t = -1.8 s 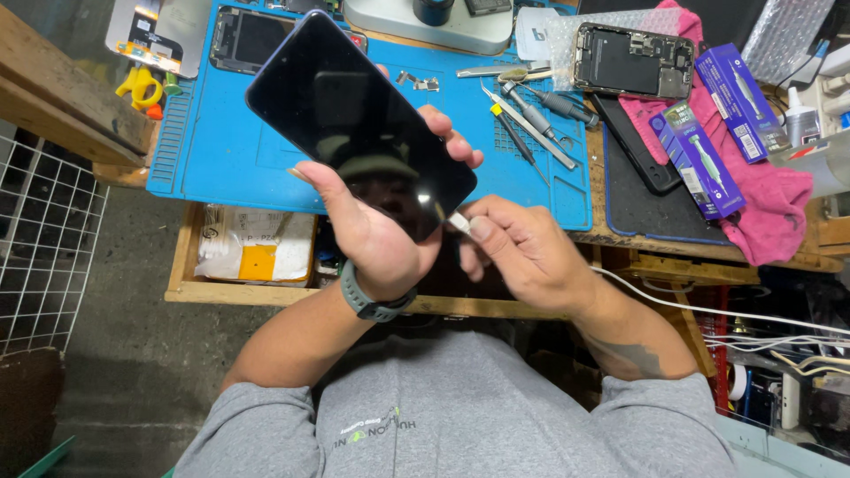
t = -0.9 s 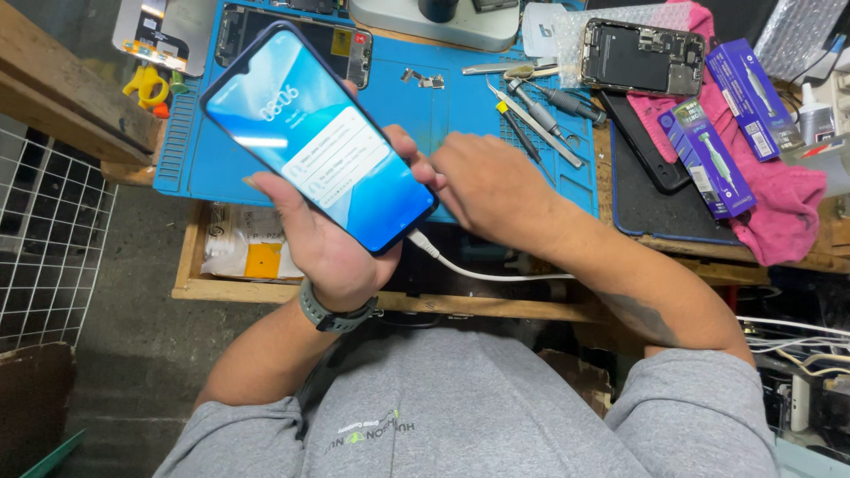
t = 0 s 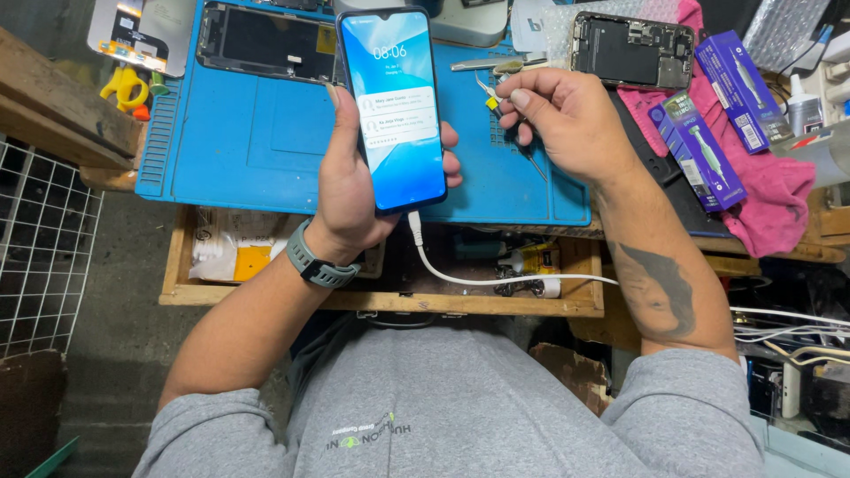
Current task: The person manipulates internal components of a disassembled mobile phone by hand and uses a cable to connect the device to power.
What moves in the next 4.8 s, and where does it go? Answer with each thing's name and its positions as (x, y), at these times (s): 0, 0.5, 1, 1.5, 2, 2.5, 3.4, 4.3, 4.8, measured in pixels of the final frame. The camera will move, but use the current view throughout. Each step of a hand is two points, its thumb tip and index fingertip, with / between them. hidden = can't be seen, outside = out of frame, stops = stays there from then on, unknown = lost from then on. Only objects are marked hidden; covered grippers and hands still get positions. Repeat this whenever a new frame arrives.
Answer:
purple-edged smartphone: (392, 110) (389, 107) (413, 118) (420, 114) (420, 118) (418, 119) (412, 116) (350, 97) (350, 99)
left hand: (329, 93)/(435, 109) (324, 91)/(432, 110) (342, 95)/(449, 119) (349, 96)/(452, 121) (353, 92)/(458, 120) (348, 91)/(456, 116) (333, 90)/(447, 105) (269, 83)/(394, 57) (271, 84)/(393, 59)
right hand: (515, 94)/(500, 93) (503, 84)/(500, 73) unknown

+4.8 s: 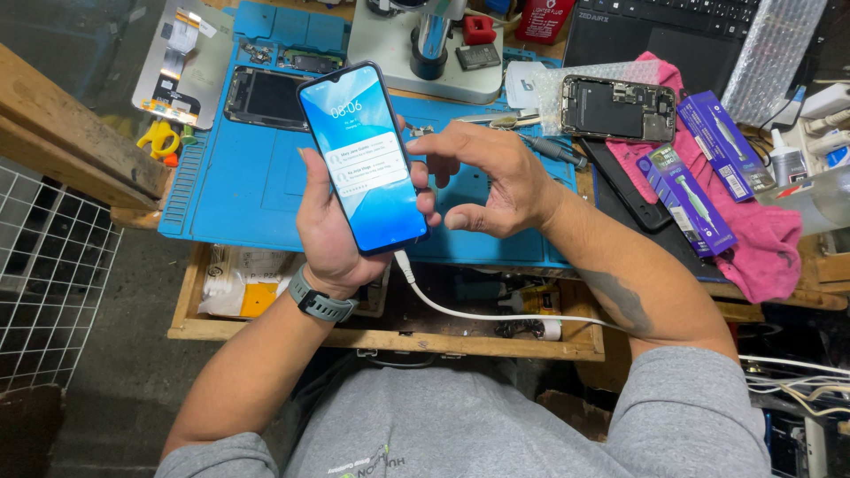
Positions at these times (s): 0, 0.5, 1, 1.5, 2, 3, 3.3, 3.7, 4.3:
purple-edged smartphone: (361, 158) (361, 158) (361, 160) (275, 141) (389, 106) (395, 123) (400, 128) (402, 141) (436, 169)
white charging cable: (467, 315) (468, 316) (467, 316) (472, 259) (532, 286) (545, 286) (543, 286) (521, 299) (514, 323)
left hand: (295, 147)/(398, 126) (293, 147)/(398, 126) (293, 148)/(395, 123) (214, 172)/(299, 100) (385, 141)/(426, 89) (431, 151)/(373, 64) (436, 155)/(386, 69) (424, 156)/(421, 97) (458, 182)/(467, 131)
right hand: (442, 228)/(412, 147) (448, 229)/(413, 147) (446, 229)/(410, 146) (425, 224)/(416, 154) (430, 240)/(417, 115) (428, 193)/(407, 116) (433, 207)/(409, 115) (452, 258)/(408, 117) (465, 228)/(430, 88)

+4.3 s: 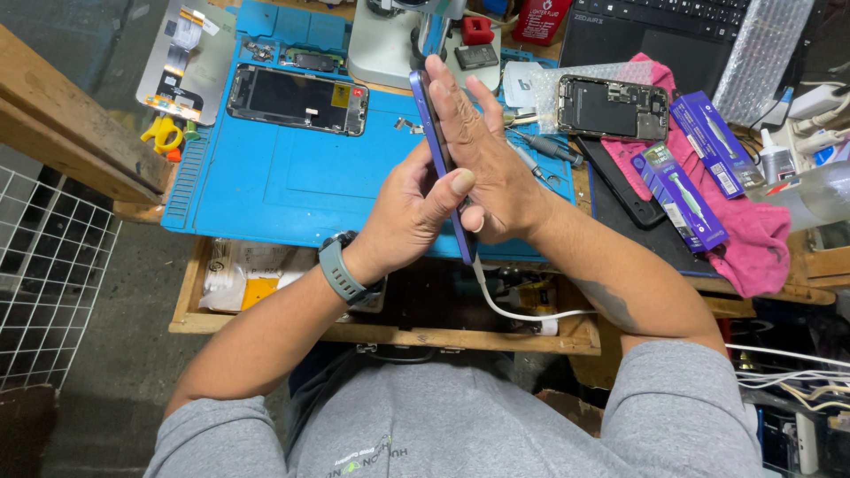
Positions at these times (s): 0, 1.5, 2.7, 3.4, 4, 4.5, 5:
purple-edged smartphone: (442, 165) (381, 98) (386, 106) (378, 107) (375, 105) (380, 109) (360, 144)
white charging cable: (518, 316) (534, 264) (525, 266) (524, 264) (523, 264) (532, 260) (521, 270)
left hand: (464, 178)/(471, 129) (396, 115)/(383, 87) (408, 127)/(397, 100) (403, 131)/(387, 106) (398, 126)/(381, 99) (387, 149)/(408, 82) (347, 181)/(415, 134)
right hand: (472, 221)/(438, 85) (437, 169)/(422, 154) (463, 133)/(437, 149) (434, 184)/(421, 160) (432, 202)/(414, 149) (456, 167)/(422, 157) (420, 181)/(452, 148)

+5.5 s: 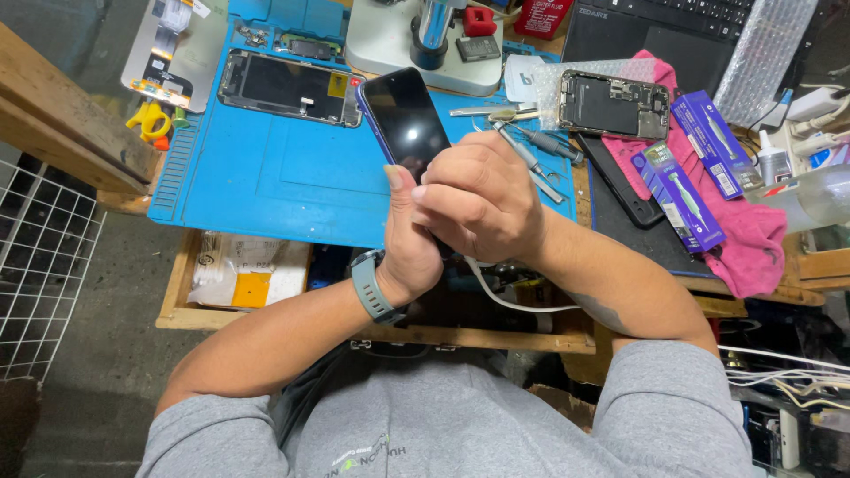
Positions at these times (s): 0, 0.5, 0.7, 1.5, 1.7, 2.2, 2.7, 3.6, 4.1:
left hand: (392, 174)/(460, 183) (399, 174)/(458, 192) (406, 175)/(467, 193) (396, 156)/(463, 155) (401, 154)/(457, 128) (427, 157)/(430, 95) (420, 154)/(437, 102) (424, 156)/(406, 99) (417, 151)/(420, 100)
right hand: (410, 210)/(422, 189) (411, 204)/(412, 199) (423, 211)/(412, 208) (437, 237)/(422, 98) (445, 248)/(411, 95) (459, 246)/(431, 94) (453, 241)/(421, 93) (448, 241)/(426, 87) (439, 239)/(425, 88)

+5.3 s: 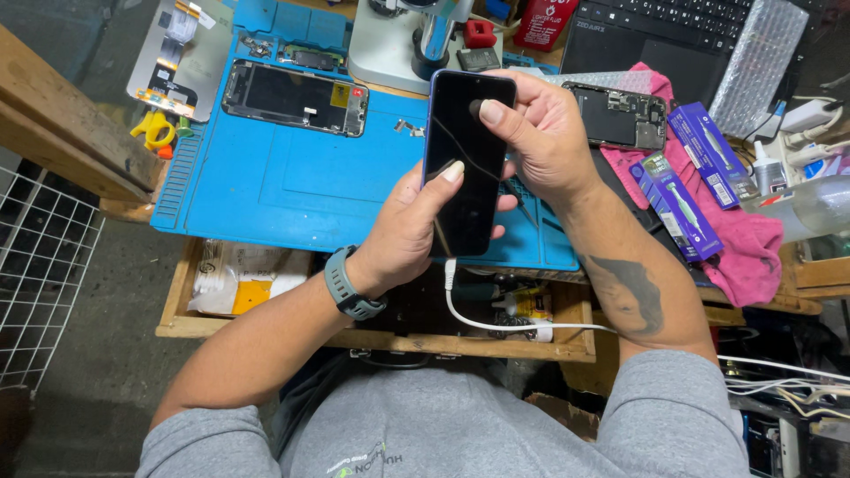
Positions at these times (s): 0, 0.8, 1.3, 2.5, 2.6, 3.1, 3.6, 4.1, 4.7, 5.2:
purple-edged smartphone: (467, 163) (485, 134) (484, 137) (483, 139) (484, 142) (488, 143) (490, 147) (482, 151) (447, 123) (471, 104)
white charging cable: (497, 328) (496, 306) (497, 308) (499, 308) (500, 311) (501, 310) (505, 315) (519, 316) (530, 301) (538, 292)
left hand: (455, 165)/(490, 154) (474, 189)/(483, 152) (474, 188)/(485, 161) (474, 192)/(482, 171) (476, 194)/(485, 174) (478, 195)/(488, 171) (481, 198)/(491, 170) (477, 190)/(487, 161) (457, 173)/(456, 146) (391, 471)/(477, 381)
right hand: (490, 105)/(472, 90) (518, 81)/(503, 61) (519, 73)/(498, 60) (507, 90)/(481, 80) (518, 79)/(483, 80) (521, 76)/(490, 91) (519, 78)/(488, 87) (512, 86)/(486, 96) (468, 154)/(453, 143) (487, 130)/(469, 121)

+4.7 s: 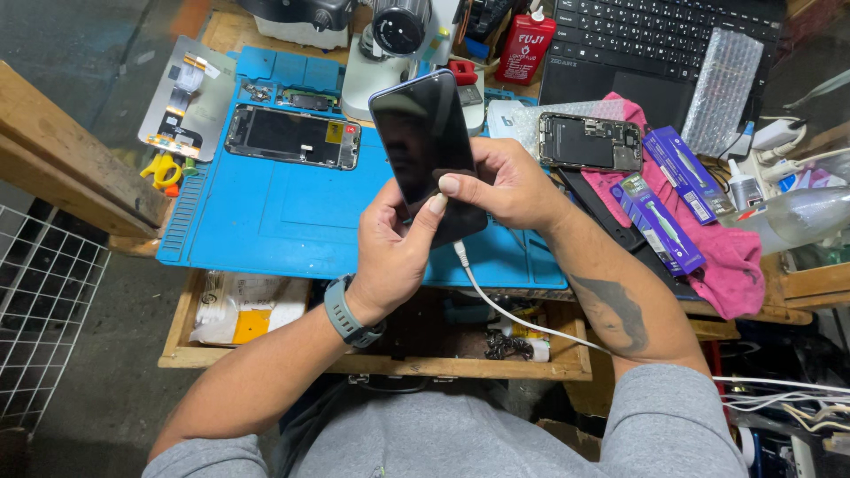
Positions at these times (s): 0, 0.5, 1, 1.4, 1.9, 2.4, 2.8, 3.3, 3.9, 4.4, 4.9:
purple-edged smartphone: (429, 157) (450, 139) (453, 141) (490, 110) (531, 96) (562, 93) stops
white charging cable: (515, 319) (523, 309) (522, 310) (529, 294) (534, 274) (542, 257) stops
left hand: (440, 201)/(439, 177) (373, 473)/(453, 389) outside outside (481, 401)/(440, 392) (469, 376)/(438, 365) stops
right hand: (450, 184)/(436, 174) (466, 161)/(450, 153) (467, 162)/(450, 152) (501, 130)/(483, 122) (546, 91)/(528, 83) (596, 61)/(585, 68) stops

